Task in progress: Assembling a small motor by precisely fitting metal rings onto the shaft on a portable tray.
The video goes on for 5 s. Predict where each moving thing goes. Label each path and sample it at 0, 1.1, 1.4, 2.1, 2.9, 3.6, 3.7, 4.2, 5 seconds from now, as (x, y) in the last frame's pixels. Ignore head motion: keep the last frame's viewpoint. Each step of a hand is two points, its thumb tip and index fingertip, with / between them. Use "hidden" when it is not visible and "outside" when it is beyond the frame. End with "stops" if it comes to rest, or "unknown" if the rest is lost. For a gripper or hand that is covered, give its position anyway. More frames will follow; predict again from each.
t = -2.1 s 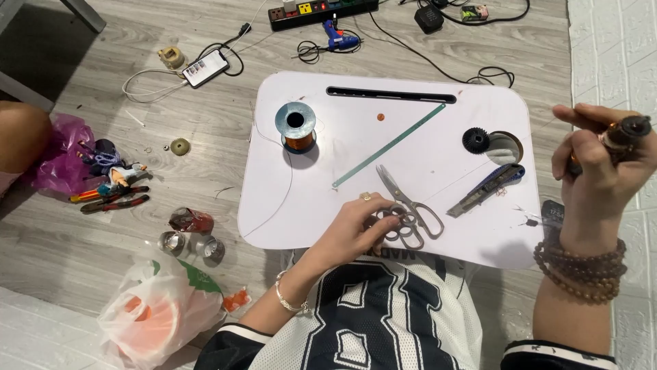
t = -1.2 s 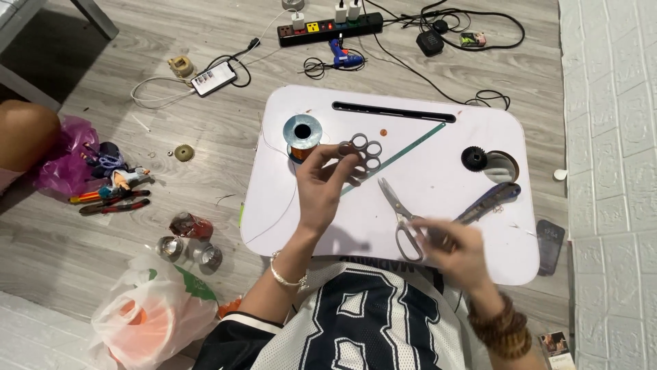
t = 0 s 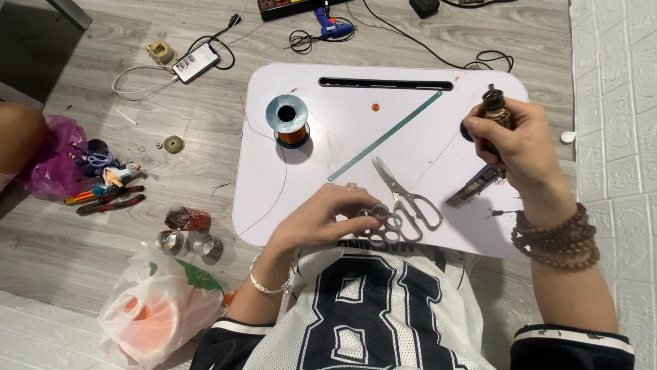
cluster of metal rings: (381, 223) (373, 146) (378, 178) (398, 209) (393, 164) (411, 213) (417, 220) (414, 229) (395, 169)
copper-wound motor armature: (494, 121) (417, 259) (469, 218) (434, 160) (415, 244) (446, 183) (444, 170) (419, 193) (401, 241)
left hand: (376, 227)/(385, 217) (374, 154)/(369, 138) (376, 188)/(380, 170) (394, 209)/(402, 197) (395, 167)/(394, 156) (407, 212)/(413, 200) (407, 219)/(419, 205) (405, 235)/(414, 214) (396, 172)/(390, 161)
right hand: (468, 123)/(471, 123) (408, 266)/(402, 260) (439, 233)/(430, 208) (412, 163)/(410, 171) (400, 253)/(399, 247) (427, 196)/(429, 189) (422, 183)/(430, 180) (418, 211)/(398, 183) (394, 247)/(395, 222)

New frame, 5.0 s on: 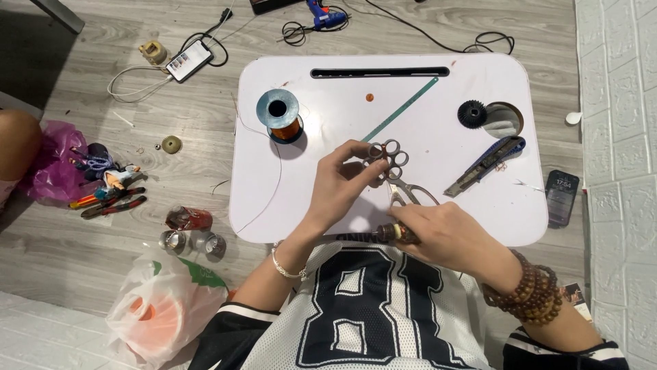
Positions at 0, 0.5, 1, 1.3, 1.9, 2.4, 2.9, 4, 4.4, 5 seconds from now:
cluster of metal rings: (388, 160) (392, 187) (410, 211) (402, 194) (391, 173) (396, 195) (405, 224) (398, 148) (398, 139) (409, 121)
copper-wound motor armature: (398, 233) (432, 177) (425, 157) (413, 188) (394, 236) (425, 172) (407, 160) (384, 181) (386, 185) (393, 170)
left hand: (388, 164)/(382, 152) (397, 191)/(396, 178) (402, 211)/(411, 194) (398, 198)/(402, 181) (393, 179)/(389, 164) (395, 197)/(398, 188) (394, 225)/(410, 213) (392, 157)/(391, 141) (395, 147)/(393, 130) (401, 131)/(401, 111)
right hand: (392, 240)/(392, 214) (413, 196)/(417, 174) (411, 180)/(412, 167) (384, 222)/(388, 216) (405, 247)/(405, 226) (414, 195)/(420, 176) (390, 169)/(398, 179) (375, 187)/(388, 170) (388, 195)/(390, 163) (396, 172)/(401, 141)

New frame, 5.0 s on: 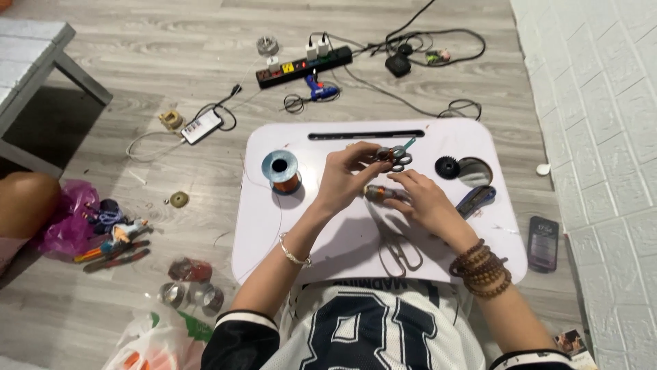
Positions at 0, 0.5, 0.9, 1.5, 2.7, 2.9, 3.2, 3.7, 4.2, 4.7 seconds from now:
cluster of metal rings: (393, 157) (401, 161) (392, 168) (389, 167) (387, 169) (391, 165) (387, 162) (385, 163) stops
copper-wound motor armature: (382, 193) (371, 210) stops
left hand: (387, 165)/(386, 150) (392, 169)/(396, 155) (377, 170)/(382, 149) (374, 166)/(382, 160) (376, 171)/(372, 151) (380, 171)/(378, 151) (375, 170)/(375, 155) (367, 160)/(372, 153) (373, 166)/(371, 153) (370, 166)/(371, 159)
right hand: (387, 205)/(389, 179) (418, 152)/(406, 166) (409, 171)/(408, 150) (401, 172)/(402, 160) (404, 172)/(406, 156) (403, 168)/(401, 162) (405, 166)/(400, 160) (403, 164)/(395, 157) (397, 170)/(399, 149) (396, 172)/(394, 160)

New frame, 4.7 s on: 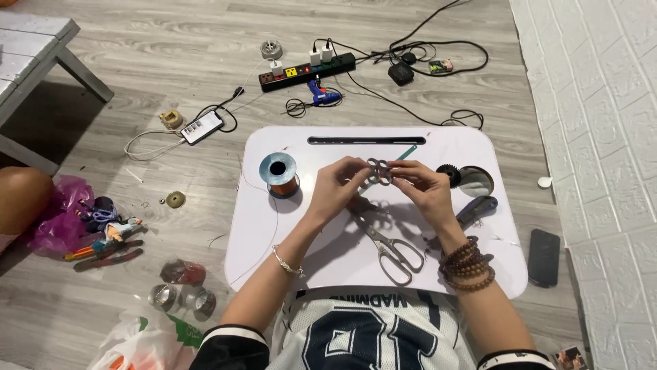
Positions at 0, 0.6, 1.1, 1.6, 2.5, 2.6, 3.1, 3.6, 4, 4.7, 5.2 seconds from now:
cluster of metal rings: (379, 172) (382, 173) (384, 176) (380, 172) (381, 179) (383, 176) (389, 171) (384, 179) (380, 177) (385, 199) (392, 193)
left hand: (369, 172)/(370, 165) (372, 175)/(371, 160) (371, 174)/(372, 166) (371, 174)/(371, 155) (374, 177)/(376, 167) (374, 176)/(372, 156) (375, 170)/(380, 163) (370, 178)/(373, 163) (365, 173)/(371, 162) (375, 190)/(382, 183) (380, 189)/(385, 177)
right hand: (394, 180)/(393, 168) (395, 177)/(391, 171) (398, 176)/(389, 173) (393, 178)/(395, 166) (395, 180)/(395, 166) (396, 181)/(396, 166) (402, 173)/(397, 172) (406, 169)/(399, 167) (393, 187)/(386, 185) (399, 171)/(394, 174) (397, 173)/(392, 177)

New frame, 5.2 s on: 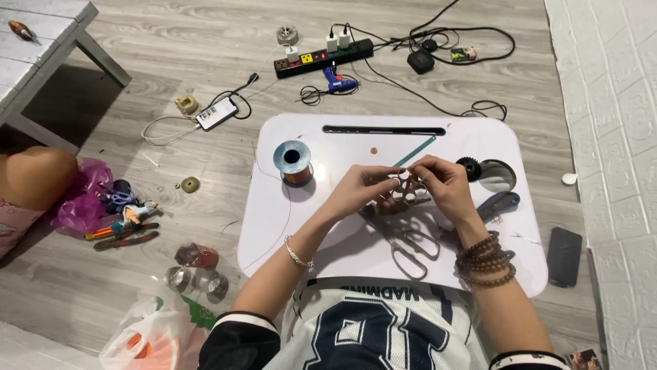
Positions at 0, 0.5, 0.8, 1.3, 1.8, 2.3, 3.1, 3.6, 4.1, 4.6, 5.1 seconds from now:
cluster of metal rings: (407, 188) (408, 187) (408, 190) (404, 186) (403, 169) stops
left hand: (395, 183)/(400, 171) (396, 187)/(401, 175) (398, 191)/(401, 180) (396, 184)/(399, 171) (392, 175)/(391, 158) (394, 176)/(394, 160) (392, 171)/(389, 152) (388, 168)/(391, 160) (390, 170)/(391, 156) (388, 172)/(390, 154) (383, 164)/(390, 161)
right hand: (412, 167)/(407, 171) (417, 164)/(412, 172) (416, 164)/(411, 173) (410, 173)/(403, 171) (420, 178)/(415, 174) (418, 177)/(415, 167) (416, 175)/(417, 164) stops

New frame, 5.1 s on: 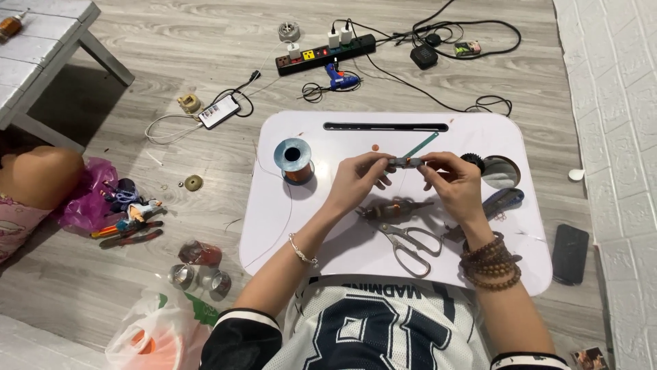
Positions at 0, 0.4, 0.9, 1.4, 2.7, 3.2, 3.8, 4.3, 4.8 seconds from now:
left hand: (386, 162)/(392, 158) (387, 163)/(393, 160) (388, 170)/(393, 156) (389, 163)/(395, 163) (391, 172)/(392, 158) (391, 171)/(393, 160) (392, 169)/(394, 159) (390, 166)/(394, 156) (394, 173)/(394, 165)

